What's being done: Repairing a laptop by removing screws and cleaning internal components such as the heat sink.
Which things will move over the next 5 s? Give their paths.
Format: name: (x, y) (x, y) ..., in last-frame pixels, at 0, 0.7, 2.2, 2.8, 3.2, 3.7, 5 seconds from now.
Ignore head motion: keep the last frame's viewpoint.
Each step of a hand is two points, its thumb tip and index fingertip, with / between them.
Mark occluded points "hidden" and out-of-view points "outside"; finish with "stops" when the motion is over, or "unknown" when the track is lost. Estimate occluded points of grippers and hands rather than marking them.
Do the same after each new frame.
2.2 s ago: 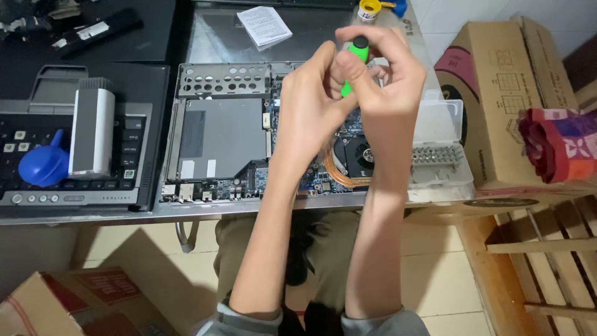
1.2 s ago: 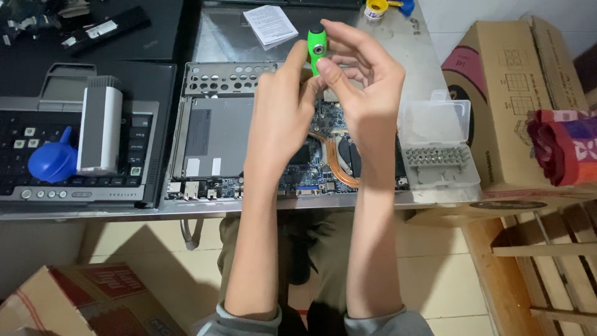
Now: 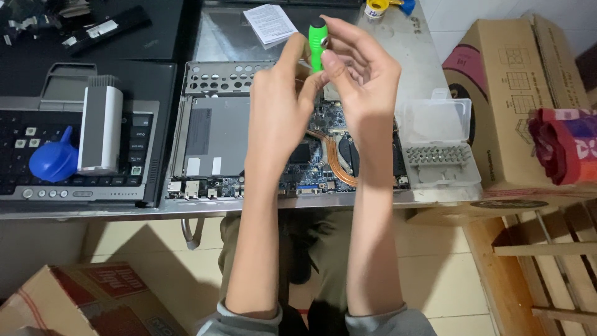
green-handled screwdriver: (317, 62) (322, 70) (324, 80) (324, 78) (326, 71) (317, 68) (226, 43)
copper-pipe heat sink: (329, 146) (329, 146) (329, 146) (329, 146) (329, 146) (329, 146) (374, 148)
left hand: (322, 78)/(311, 55) (324, 86)/(328, 73) (338, 86)/(321, 77) (336, 89)/(325, 73) (331, 84)/(329, 75) (326, 80)/(329, 60) (264, 30)/(257, 38)
right hand: (320, 58)/(325, 21) (318, 45)/(312, 16) (313, 49)/(323, 27) (310, 49)/(320, 27) (329, 43)/(325, 26) (324, 45)/(308, 36) (363, 106)/(369, 86)

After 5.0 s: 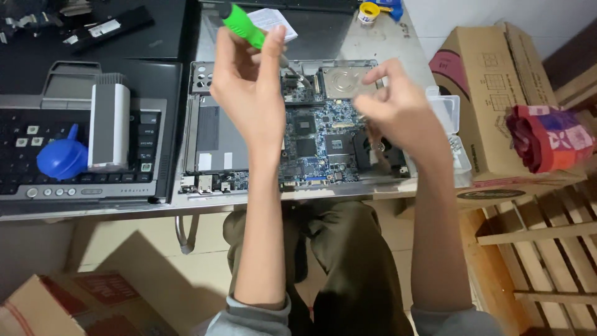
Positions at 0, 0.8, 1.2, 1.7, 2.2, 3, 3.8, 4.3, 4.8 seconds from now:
green-handled screwdriver: (256, 39) (174, 39) (231, 130) (245, 126) stops
copper-pipe heat sink: (375, 140) (382, 82) (379, 80) (352, 90) (366, 86) (360, 102) (355, 84) (360, 82) (383, 45)
white and gray cleaning brush: (109, 122) (109, 122) (109, 122) (86, 106) (248, 10) (339, 3) (308, 14) (327, 31) (354, 47)
left hand: (281, 30)/(272, 37) (185, 31)/(207, 36) (220, 151)/(244, 117) (112, 128)/(62, 124) (244, 64)/(218, 3) (371, 25)/outside (343, 12)/outside (360, 29)/outside (376, 74)/(353, 39)
right hand: (362, 103)/(366, 85) (400, 61)/(378, 47) (400, 78)/(372, 54) (373, 74)/(335, 70) (393, 66)/(354, 66) (371, 78)/(359, 50) (368, 74)/(356, 49) (372, 71)/(363, 42) (381, 79)/(370, 50)

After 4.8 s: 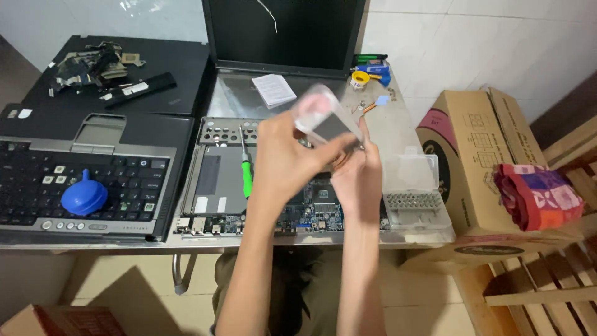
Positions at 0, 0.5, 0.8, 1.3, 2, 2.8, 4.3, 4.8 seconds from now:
copper-pipe heat sink: (362, 114) (356, 139) (359, 142) (380, 129) (368, 140) (369, 157) (356, 151) (355, 142)
white and gray cleaning brush: (328, 119) (321, 110) (313, 112) (342, 130) (335, 119) (282, 104) (294, 123) (257, 108)
left hand: (349, 138)/(331, 111) (341, 121)/(318, 97) (328, 117)/(311, 89) (362, 155)/(347, 132) (351, 145)/(334, 121) (297, 116)/(274, 97) (315, 153)/(310, 114) (281, 123)/(257, 88)
right hand: (363, 140)/(356, 115) (368, 129)/(349, 112) (373, 135)/(361, 110) (375, 136)/(358, 109) (384, 134)/(367, 112) (393, 141)/(380, 140) (376, 140)/(373, 150) (377, 140)/(380, 142)

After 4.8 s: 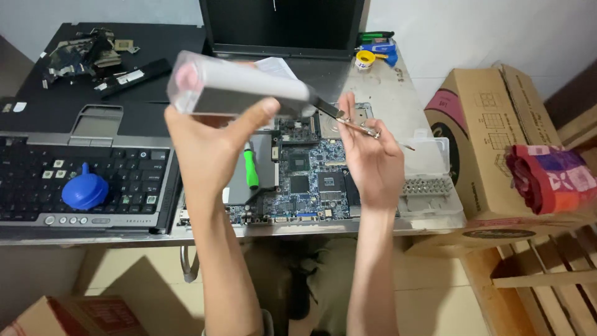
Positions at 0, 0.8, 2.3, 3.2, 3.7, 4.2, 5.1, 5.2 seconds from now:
copper-pipe heat sink: (356, 127) (364, 142) (374, 131) (340, 135) (337, 144) (345, 136) (338, 142) (338, 139)
white and gray cleaning brush: (243, 91) (281, 98) (225, 81) (232, 83) (276, 101) (252, 94) (309, 98) (306, 102)
left hand: (274, 108)/(246, 69) (300, 114)/(285, 103) (244, 94)/(191, 50) (271, 90)/(234, 57) (305, 117)/(287, 78) (302, 96)/(254, 52) (313, 119)/(307, 76) (313, 119)/(304, 79)
right hand: (380, 123)/(382, 126) (364, 140)/(377, 125) (387, 133)/(409, 112) (317, 130)/(324, 108) (313, 143)/(313, 129) (324, 122)/(320, 107) (328, 135)/(323, 116) (327, 133)/(324, 120)

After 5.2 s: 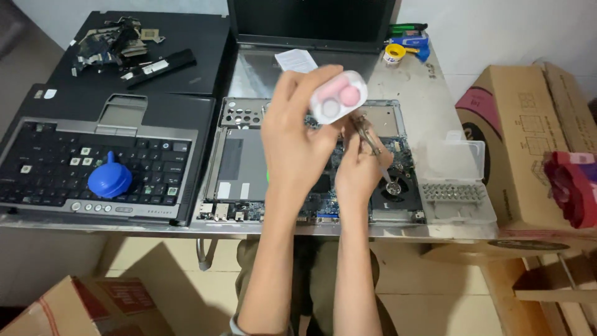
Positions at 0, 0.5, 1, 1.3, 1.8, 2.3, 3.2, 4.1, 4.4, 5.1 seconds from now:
copper-pipe heat sink: (366, 136) (378, 125) (380, 120) (383, 121) (361, 122) (354, 120) (338, 139) (361, 135) (377, 129) (385, 130)
white and gray cleaning brush: (338, 97) (322, 84) (300, 82) (289, 83) (284, 80) (268, 71) (224, 66) (320, 91) (335, 120) (353, 149)
left hand: (342, 116)/(338, 73) (356, 105)/(328, 69) (330, 89)/(304, 99) (304, 75)/(294, 84) (307, 73)/(288, 82) (293, 79)/(274, 69) (250, 74)/(231, 66) (341, 115)/(325, 94) (353, 153)/(346, 113) (364, 180)/(361, 147)
right hand: (354, 129)/(351, 116) (363, 126)/(352, 144) (366, 114)/(365, 111) (360, 111)/(365, 109) (356, 124)/(351, 118) (347, 123)/(346, 113) (337, 135)/(326, 123) (416, 130)/(355, 90) (409, 123)/(370, 90) (412, 127)/(388, 90)

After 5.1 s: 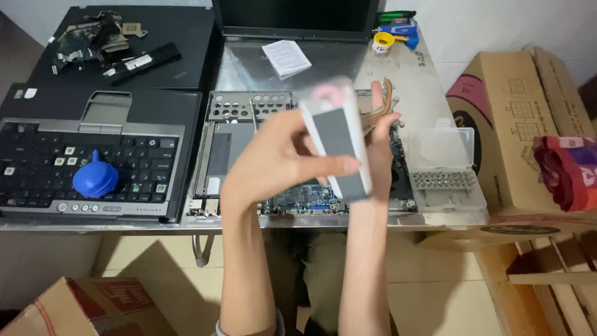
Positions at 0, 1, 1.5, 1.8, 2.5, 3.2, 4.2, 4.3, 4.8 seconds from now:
copper-pipe heat sink: (371, 119) (350, 133) (358, 135) (367, 137) (358, 142) (335, 154) (322, 151) (323, 155) (324, 158)
white and gray cleaning brush: (337, 140) (283, 71) (308, 90) (310, 86) (297, 81) (317, 104) (304, 81) (311, 99) (319, 95)
left hand: (349, 171)/(346, 137) (319, 91)/(295, 53) (338, 123)/(325, 101) (338, 110)/(320, 95) (321, 100)/(301, 96) (346, 137)/(333, 95) (342, 105)/(322, 74) (340, 132)/(327, 93) (350, 130)/(334, 82)
right hand: (398, 115)/(374, 78) (379, 113)/(340, 81) (382, 112)/(348, 88) (376, 115)/(350, 105) (374, 109)/(361, 111) (388, 112)/(333, 84) (375, 113)/(319, 93) (385, 110)/(335, 78) (383, 111)/(330, 81)

